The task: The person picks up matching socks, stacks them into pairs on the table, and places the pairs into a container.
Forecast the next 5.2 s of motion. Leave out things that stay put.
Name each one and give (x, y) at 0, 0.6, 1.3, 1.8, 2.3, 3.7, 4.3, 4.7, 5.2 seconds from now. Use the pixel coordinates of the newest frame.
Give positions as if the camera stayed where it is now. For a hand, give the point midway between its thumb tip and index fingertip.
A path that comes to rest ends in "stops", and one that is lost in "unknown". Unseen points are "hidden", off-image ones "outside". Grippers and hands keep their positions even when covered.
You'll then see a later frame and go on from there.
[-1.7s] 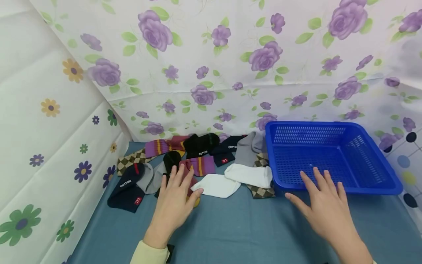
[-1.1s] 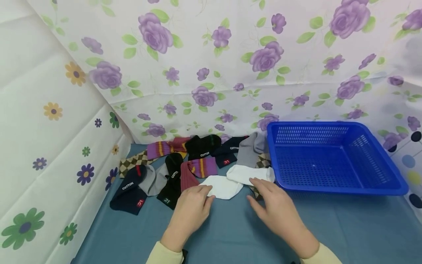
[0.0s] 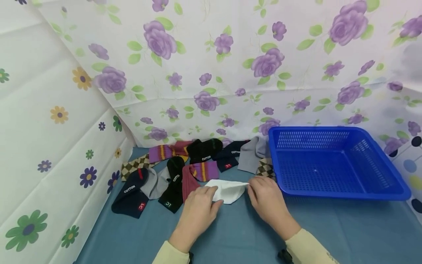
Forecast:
white ankle sock: (237, 188) (235, 192) (237, 195) (237, 198) (241, 195) (235, 221) stops
left hand: (219, 193) (233, 189) (226, 189) (217, 189) (218, 191) (214, 213) (216, 209) (215, 216) (214, 214)
right hand: (244, 184) (231, 193) (238, 192) (250, 190) (257, 184) (250, 212) (249, 214) (250, 222) (249, 221)

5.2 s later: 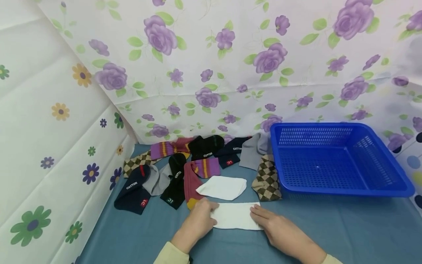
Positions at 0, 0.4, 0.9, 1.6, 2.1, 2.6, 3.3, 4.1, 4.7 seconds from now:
white ankle sock: (223, 188) (223, 188) (223, 188) (222, 187) (222, 186) (232, 183) (236, 181) (226, 192) (237, 196)
left hand: (216, 211) (218, 207) (217, 184) (212, 188) (215, 183) (233, 181) (219, 180) (224, 173) (231, 186)
right hand: (251, 217) (248, 217) (234, 192) (233, 192) (234, 176) (232, 177) (245, 168) (226, 192) (235, 170)

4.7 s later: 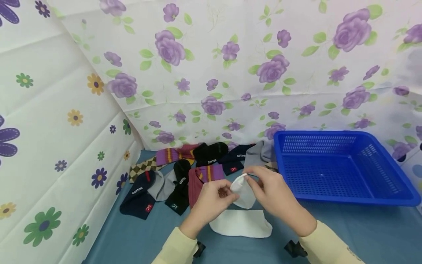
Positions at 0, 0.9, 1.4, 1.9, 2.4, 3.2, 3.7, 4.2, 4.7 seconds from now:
white ankle sock: (243, 191) (245, 184) (241, 188) (241, 199) (239, 212) (240, 218) stops
left hand: (235, 191) (235, 183) (238, 190) (219, 195) (215, 201) (217, 209) (221, 215) (219, 208) (221, 213)
right hand: (239, 175) (238, 177) (242, 181) (254, 187) (255, 205) (252, 216) (253, 218) (255, 214) (255, 224)

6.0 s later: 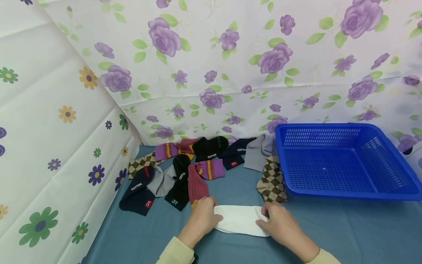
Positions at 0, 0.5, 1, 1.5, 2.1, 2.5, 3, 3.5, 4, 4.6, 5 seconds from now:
white ankle sock: (241, 228) (241, 218) (251, 193) (261, 172) (294, 158) (308, 154) (325, 159) (325, 166) (323, 170) (319, 173) (321, 180)
white ankle sock: (241, 219) (241, 209) (254, 187) (259, 169) (293, 156) (305, 149) (321, 154) (323, 159) (322, 164) (319, 168) (323, 172)
left hand: (218, 209) (216, 204) (224, 182) (236, 160) (260, 146) (283, 144) (303, 151) (298, 158) (303, 158) (302, 162) (298, 155)
right hand: (256, 216) (256, 205) (270, 178) (286, 164) (311, 144) (329, 143) (343, 150) (338, 158) (337, 165) (334, 170) (335, 162)

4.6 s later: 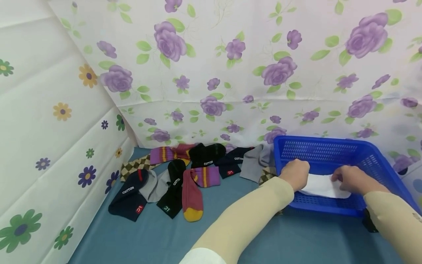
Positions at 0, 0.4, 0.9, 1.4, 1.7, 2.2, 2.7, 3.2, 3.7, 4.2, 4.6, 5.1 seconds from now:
white ankle sock: (323, 191) (328, 199) stops
brown argyle sock: (267, 175) (267, 175) (267, 175) (267, 175) (267, 175) (267, 175) (267, 175) (251, 198) (247, 202) (235, 203) (235, 200) (237, 197)
left hand: (300, 174) (296, 167) (274, 141) (233, 162) (226, 186) (226, 203) (233, 208) (240, 203) (241, 202) (236, 189) (232, 180) (229, 175)
right hand: (331, 184) (332, 177) (304, 158) (276, 174) (254, 200) (253, 204) (255, 209) (249, 204) (246, 190) (248, 191) (244, 191) (237, 197)

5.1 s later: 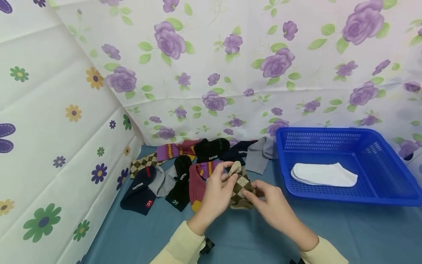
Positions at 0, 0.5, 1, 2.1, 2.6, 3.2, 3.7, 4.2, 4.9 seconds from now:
brown argyle sock: (241, 188) (248, 189) (239, 191) (229, 195) (235, 208) (232, 193) (232, 209) stops
left hand: (232, 167) (234, 170) (238, 179) (200, 187) (204, 205) (204, 180) (205, 204) (199, 206) (208, 204)
right hand: (240, 188) (243, 182) (246, 194) (258, 198) (256, 206) (253, 193) (260, 206) (260, 210) (259, 204)

